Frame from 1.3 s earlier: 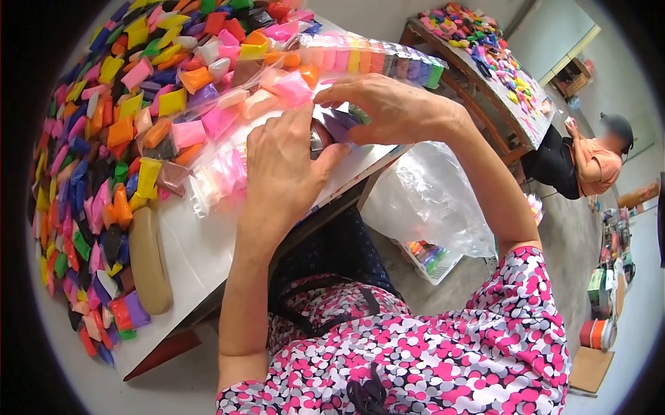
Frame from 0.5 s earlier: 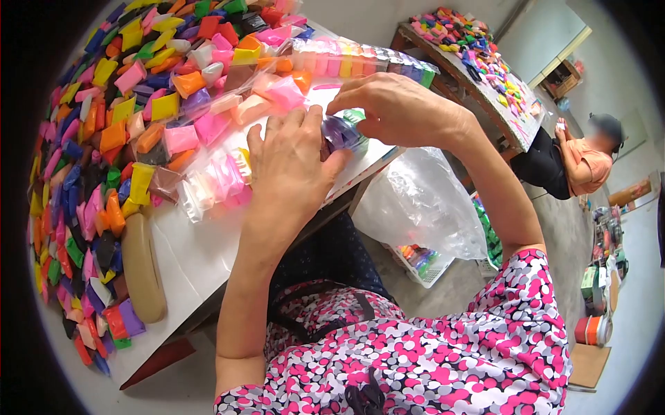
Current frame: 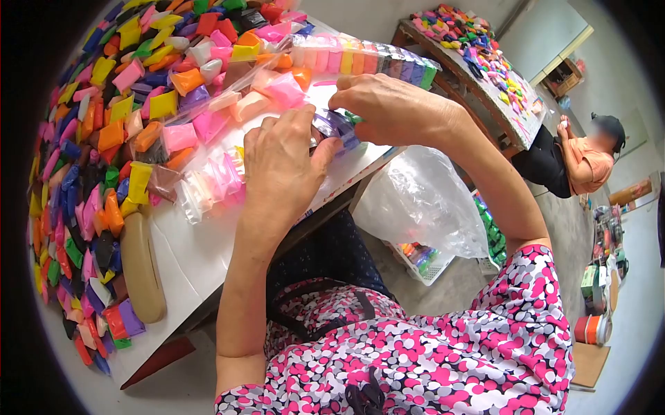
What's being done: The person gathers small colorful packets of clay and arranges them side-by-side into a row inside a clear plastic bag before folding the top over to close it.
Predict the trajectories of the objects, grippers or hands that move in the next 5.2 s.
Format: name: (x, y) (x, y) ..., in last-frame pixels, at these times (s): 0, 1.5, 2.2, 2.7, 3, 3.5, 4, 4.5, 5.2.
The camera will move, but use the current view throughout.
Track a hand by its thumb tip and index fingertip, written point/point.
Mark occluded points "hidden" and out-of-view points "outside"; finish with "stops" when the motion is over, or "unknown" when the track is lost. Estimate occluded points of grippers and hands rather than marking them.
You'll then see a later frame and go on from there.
left hand: (335, 142)/(312, 128) (328, 141)/(311, 130) (327, 147)/(310, 133) (320, 150)/(310, 122) (316, 144)/(305, 131) (316, 142)/(302, 88) (334, 131)/(319, 99) (312, 173)/(304, 116) (303, 165)/(299, 115)
right hand: (366, 122)/(337, 107) (350, 120)/(314, 106) (353, 120)/(336, 115) (338, 147)/(310, 120) (342, 135)/(316, 110) (350, 135)/(316, 108) (373, 150)/(375, 91) (337, 153)/(340, 96) (334, 154)/(338, 110)

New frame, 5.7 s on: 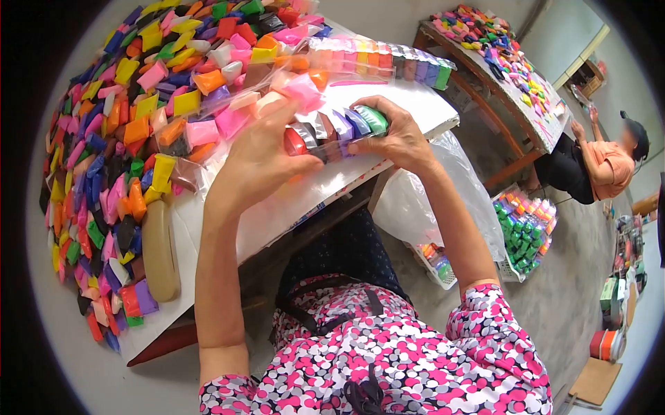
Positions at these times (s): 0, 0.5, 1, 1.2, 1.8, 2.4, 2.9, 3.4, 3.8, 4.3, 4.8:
left hand: (315, 157)/(305, 117) (329, 156)/(322, 128) (242, 202)/(176, 123) (236, 203)/(155, 153) (235, 195)/(219, 180) (245, 201)/(216, 152) (238, 211)/(200, 147) (236, 202)/(207, 159) (221, 196)/(199, 175) (220, 196)/(206, 179) (217, 196)/(207, 188)
right hand: (348, 152)/(352, 111) (347, 153)/(349, 109) (358, 164)/(347, 103) (358, 158)/(347, 103) (355, 154)/(356, 113) (360, 158)/(352, 104) (365, 160)/(352, 96) (364, 113)/(354, 104) (366, 107)/(359, 104) (366, 122)/(364, 110) (380, 125)/(379, 120)

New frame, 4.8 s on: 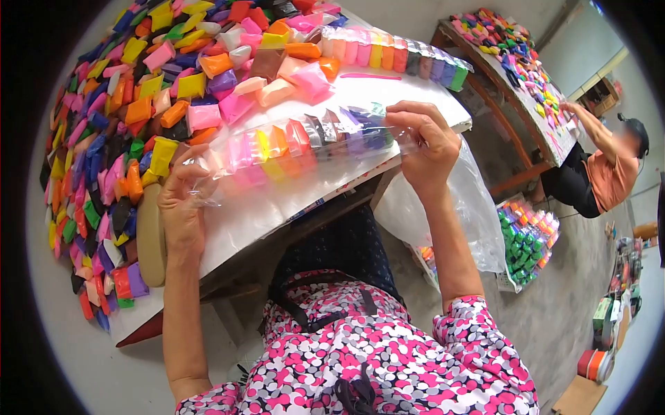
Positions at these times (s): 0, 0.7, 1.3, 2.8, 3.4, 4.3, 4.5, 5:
clear plastic bag of colorful clay packets: (297, 145) (295, 148) (294, 147) (292, 141) (289, 139) (287, 134) (287, 136) (301, 141)
left hand: (215, 183)/(205, 175) (211, 198)/(203, 201) (212, 202)/(207, 202) (205, 200)/(206, 200) (256, 174)/(242, 131) (290, 158)/(279, 122) (257, 165)/(239, 128) (255, 183)/(237, 134)
right hand: (390, 123)/(390, 117) (393, 132)/(396, 132) (398, 143)/(390, 133) (378, 131)/(369, 92) (378, 129)/(369, 91) (361, 138)/(351, 92) (363, 141)/(357, 93) (351, 147)/(368, 74)

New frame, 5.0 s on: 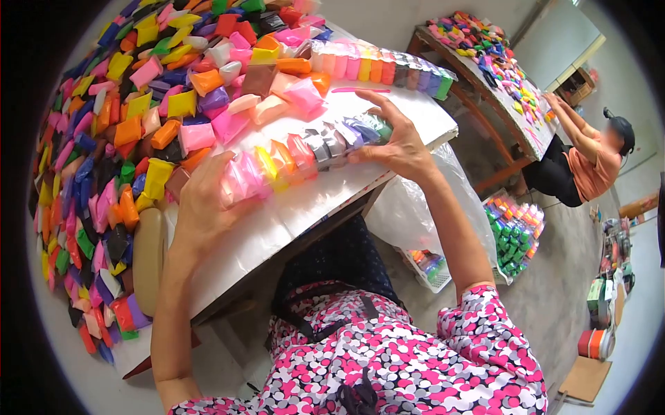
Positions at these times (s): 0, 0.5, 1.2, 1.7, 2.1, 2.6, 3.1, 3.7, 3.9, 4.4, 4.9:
clear plastic bag of colorful clay packets: (297, 159) (315, 176) (328, 179) (334, 172) (333, 170) (340, 161) (296, 177) (309, 198) (307, 175) (312, 168) (305, 167)
left hand: (253, 203)/(233, 155) (235, 234)/(224, 196) (242, 242)/(233, 215) (245, 241)/(219, 202) (271, 226)/(230, 191) (273, 220)/(220, 180) (208, 231)/(170, 189) (255, 213)/(250, 173) (269, 215)/(254, 163) (357, 175)/(337, 119) (350, 167)/(344, 119)
right hand: (346, 163)/(358, 89) (385, 179)/(374, 120) (277, 240)/(236, 183) (345, 196)/(324, 129) (309, 214)/(284, 154) (442, 134)/(425, 106) (373, 201)/(390, 127) (384, 204)/(391, 161) (378, 172)/(386, 122) (379, 165)/(405, 109) (374, 165)/(389, 118)

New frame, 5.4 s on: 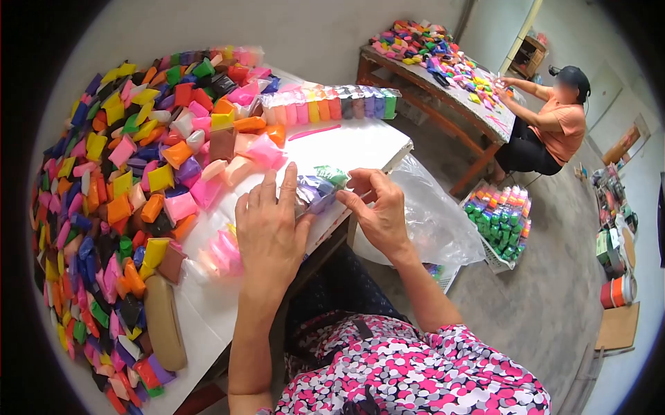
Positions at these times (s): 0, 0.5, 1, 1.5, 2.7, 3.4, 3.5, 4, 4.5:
left hand: (306, 215)/(293, 167) (319, 223)/(302, 173) (307, 192)/(293, 174) (281, 167)/(288, 169) (282, 168)/(280, 157) (286, 171)/(286, 162) (288, 171)/(288, 162) (289, 172)/(288, 162) (280, 166)/(280, 153)
right hand: (339, 194)/(351, 176) (341, 190)/(345, 198) (330, 173)/(322, 169) (326, 185)/(326, 179) (315, 182)/(327, 182) (334, 179)/(332, 173) (333, 178)/(331, 171) (320, 162)/(323, 155) (319, 186)/(325, 177)

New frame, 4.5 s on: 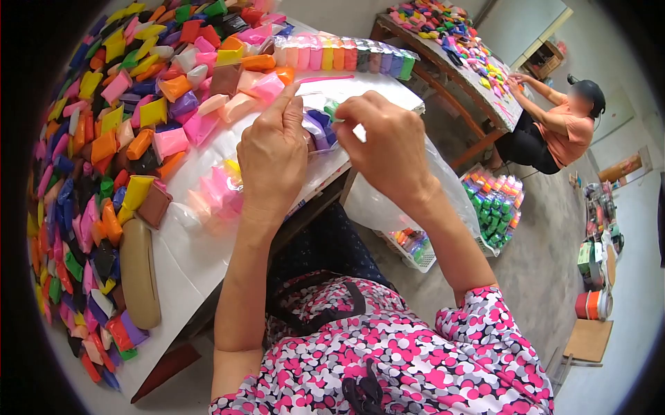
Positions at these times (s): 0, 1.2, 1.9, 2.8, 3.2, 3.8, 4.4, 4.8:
left hand: (298, 98)/(297, 88) (308, 101)/(305, 99) (303, 102)/(303, 96) (311, 109)/(310, 97) (330, 123)/(316, 100) (318, 145)/(320, 99) (305, 151)/(310, 101) (327, 152)/(311, 107)
right hand: (338, 126)/(345, 118) (340, 132)/(352, 118) (336, 134)/(340, 127) (354, 145)/(361, 133) (346, 134)/(358, 93) (355, 127)/(358, 122) (361, 133)/(363, 131) (374, 124)/(365, 95)

